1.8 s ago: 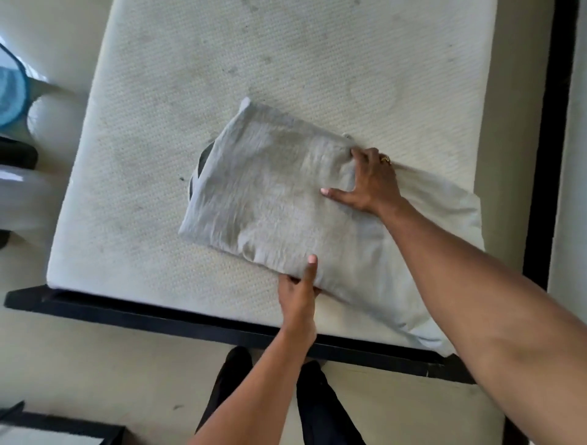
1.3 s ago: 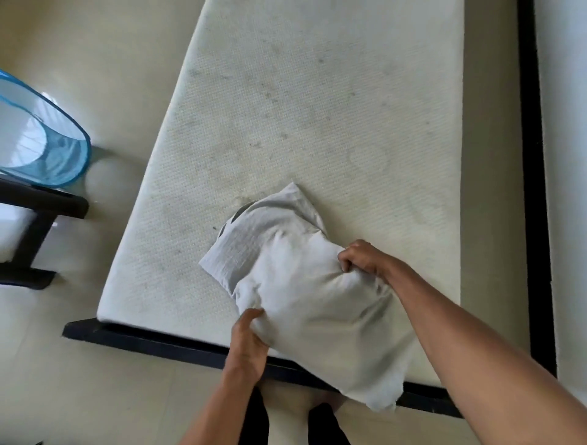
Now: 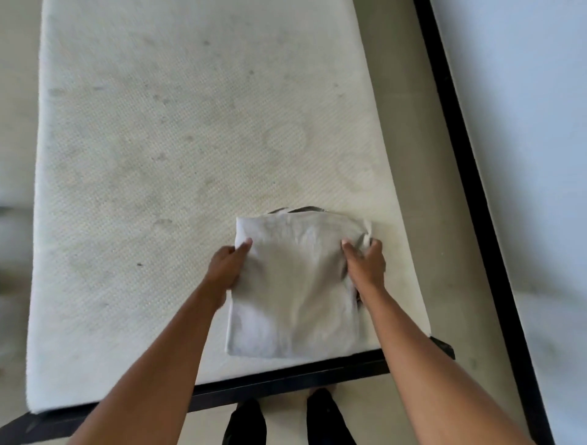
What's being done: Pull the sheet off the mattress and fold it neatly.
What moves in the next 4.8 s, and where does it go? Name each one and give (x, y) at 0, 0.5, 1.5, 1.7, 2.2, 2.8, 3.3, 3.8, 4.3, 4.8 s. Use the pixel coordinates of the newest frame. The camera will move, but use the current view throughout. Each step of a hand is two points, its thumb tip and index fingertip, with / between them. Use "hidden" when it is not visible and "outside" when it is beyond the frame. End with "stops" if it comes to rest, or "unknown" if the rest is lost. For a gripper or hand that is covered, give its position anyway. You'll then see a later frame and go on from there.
light gray sheet: (298, 284) (300, 283) (304, 295) (301, 291) (302, 292) (301, 291) (292, 277) (283, 277) (284, 278) (267, 122)
left hand: (251, 239)/(248, 254) (274, 221)/(248, 204) (270, 231)/(265, 224) (260, 220)/(259, 216) (295, 262)/(290, 230) (249, 303)/(226, 287) (259, 250)/(252, 251) (267, 276)/(241, 253) (242, 282)/(243, 291) (181, 137)/(187, 132)
right hand: (343, 240)/(358, 243) (357, 240)/(377, 229) (324, 248)/(324, 249) (339, 239)/(344, 232) (312, 267)/(326, 233) (350, 291)/(370, 271) (334, 321)/(329, 325) (286, 246)/(288, 216) (302, 245)/(312, 244) (324, 144)/(337, 108)

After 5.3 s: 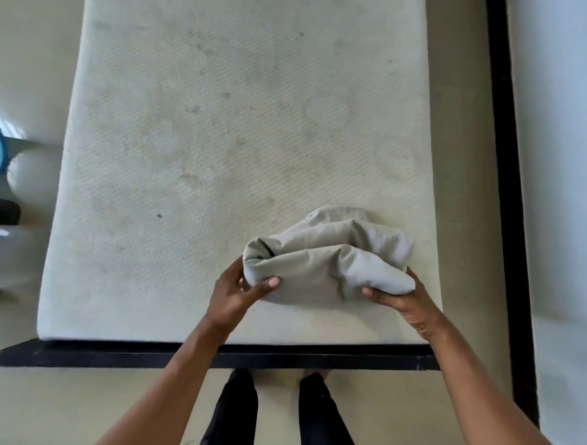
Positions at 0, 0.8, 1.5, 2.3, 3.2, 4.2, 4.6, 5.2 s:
light gray sheet: (326, 259) (300, 252) (301, 253) (285, 272) outside hidden outside outside
left hand: (278, 280)/(272, 258) (256, 225)/(230, 206) (303, 263)/(294, 260) (277, 309)/(265, 276) unknown
right hand: (363, 291)/(367, 267) (334, 223)/(352, 195) (330, 235)/(336, 216) (307, 265)/(317, 266) unknown

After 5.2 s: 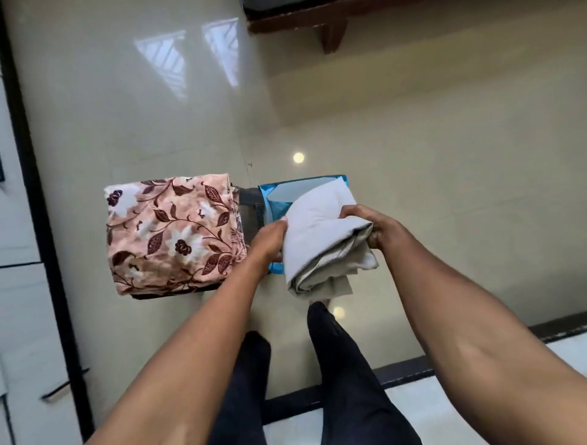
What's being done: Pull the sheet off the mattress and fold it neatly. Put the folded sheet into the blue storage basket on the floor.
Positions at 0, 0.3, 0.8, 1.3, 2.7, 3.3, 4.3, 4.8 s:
light gray sheet: (326, 240) (318, 238) (312, 219) (297, 228) (300, 219) stops
left hand: (288, 217)/(293, 228) (285, 214)/(295, 226) (286, 225)/(274, 244) (304, 231)/(288, 227) (309, 236)/(302, 223) (289, 265)/(279, 227) (144, 325)/(152, 277) (124, 279)/(152, 242)
right hand: (344, 223)/(349, 224) (329, 214)/(331, 223) (321, 213)/(324, 206) (307, 227)/(308, 226) (321, 230)/(318, 224) (321, 254)/(332, 221) (261, 335)/(283, 310) (195, 306)/(211, 298)

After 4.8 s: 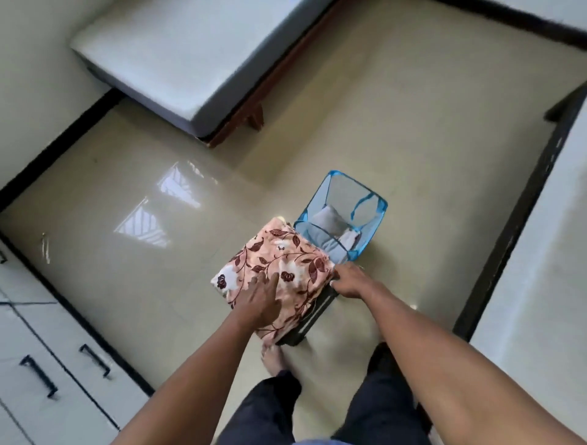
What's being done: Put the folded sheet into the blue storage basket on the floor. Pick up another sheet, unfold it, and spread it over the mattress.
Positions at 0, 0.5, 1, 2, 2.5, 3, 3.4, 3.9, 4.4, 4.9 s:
pink floral sheet: (273, 275) (272, 275) (385, 289) hidden hidden hidden hidden hidden hidden hidden
left hand: (279, 298)/(275, 268) (261, 303)/(260, 266) (363, 310)/(372, 309) unknown
right hand: (331, 281)/(333, 279) (287, 288)/(292, 284) (506, 314)/(511, 295) unknown

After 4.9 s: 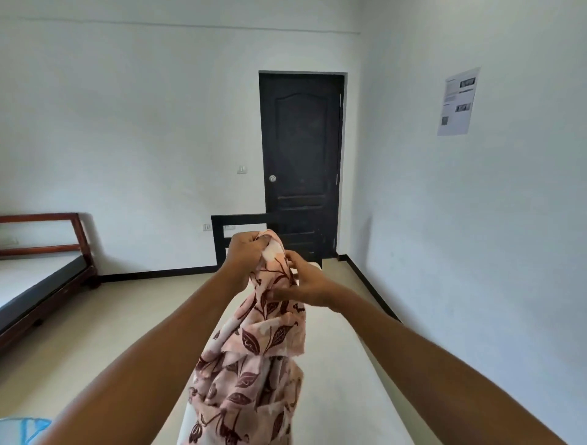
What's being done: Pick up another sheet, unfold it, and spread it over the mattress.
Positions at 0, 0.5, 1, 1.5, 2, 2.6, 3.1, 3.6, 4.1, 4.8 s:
pink floral sheet: (257, 344) (266, 332) (294, 332) (308, 315) (300, 353) (316, 345) (308, 346) (313, 356) (303, 318) (289, 321)
left hand: (266, 234)/(274, 243) (255, 258)/(240, 276) (296, 269)/(292, 247) (261, 265)/(267, 280) (302, 244)/(293, 265) (237, 266)/(249, 273) (301, 283)/(291, 284) (277, 272)/(285, 286) (291, 272)/(293, 279) (302, 188)/(298, 204)
right hand: (267, 292)/(275, 258) (304, 218)/(304, 237) (307, 204)/(297, 207) (345, 195)/(337, 196) (291, 281)/(285, 265) (312, 259)/(317, 271) (303, 234)/(298, 246) (314, 262)/(310, 259) (308, 214)/(296, 219) (303, 232)/(292, 224)

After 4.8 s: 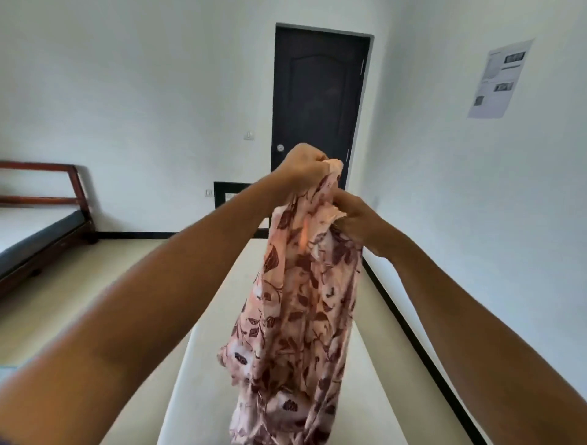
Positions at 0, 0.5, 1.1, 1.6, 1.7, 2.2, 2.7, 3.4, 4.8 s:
pink floral sheet: (298, 312) (305, 307) (301, 322) (313, 340) (302, 336) (308, 334) (272, 339) (378, 394) (346, 314)
left hand: (326, 163)/(320, 182) (263, 290)/(258, 295) (270, 165)/(287, 167) (270, 215)/(266, 231) (303, 210)/(289, 228) (255, 240)/(258, 245) (284, 212)/(283, 233) (405, 311)/(361, 256) (340, 342)/(328, 329)
right hand: (323, 215)/(310, 204) (353, 178)/(338, 186) (347, 195)/(338, 198) (379, 213)/(369, 219) (347, 216)/(337, 211) (338, 216)/(323, 215) (330, 228)/(320, 226) (417, 242)/(394, 246) (395, 171)/(379, 169)

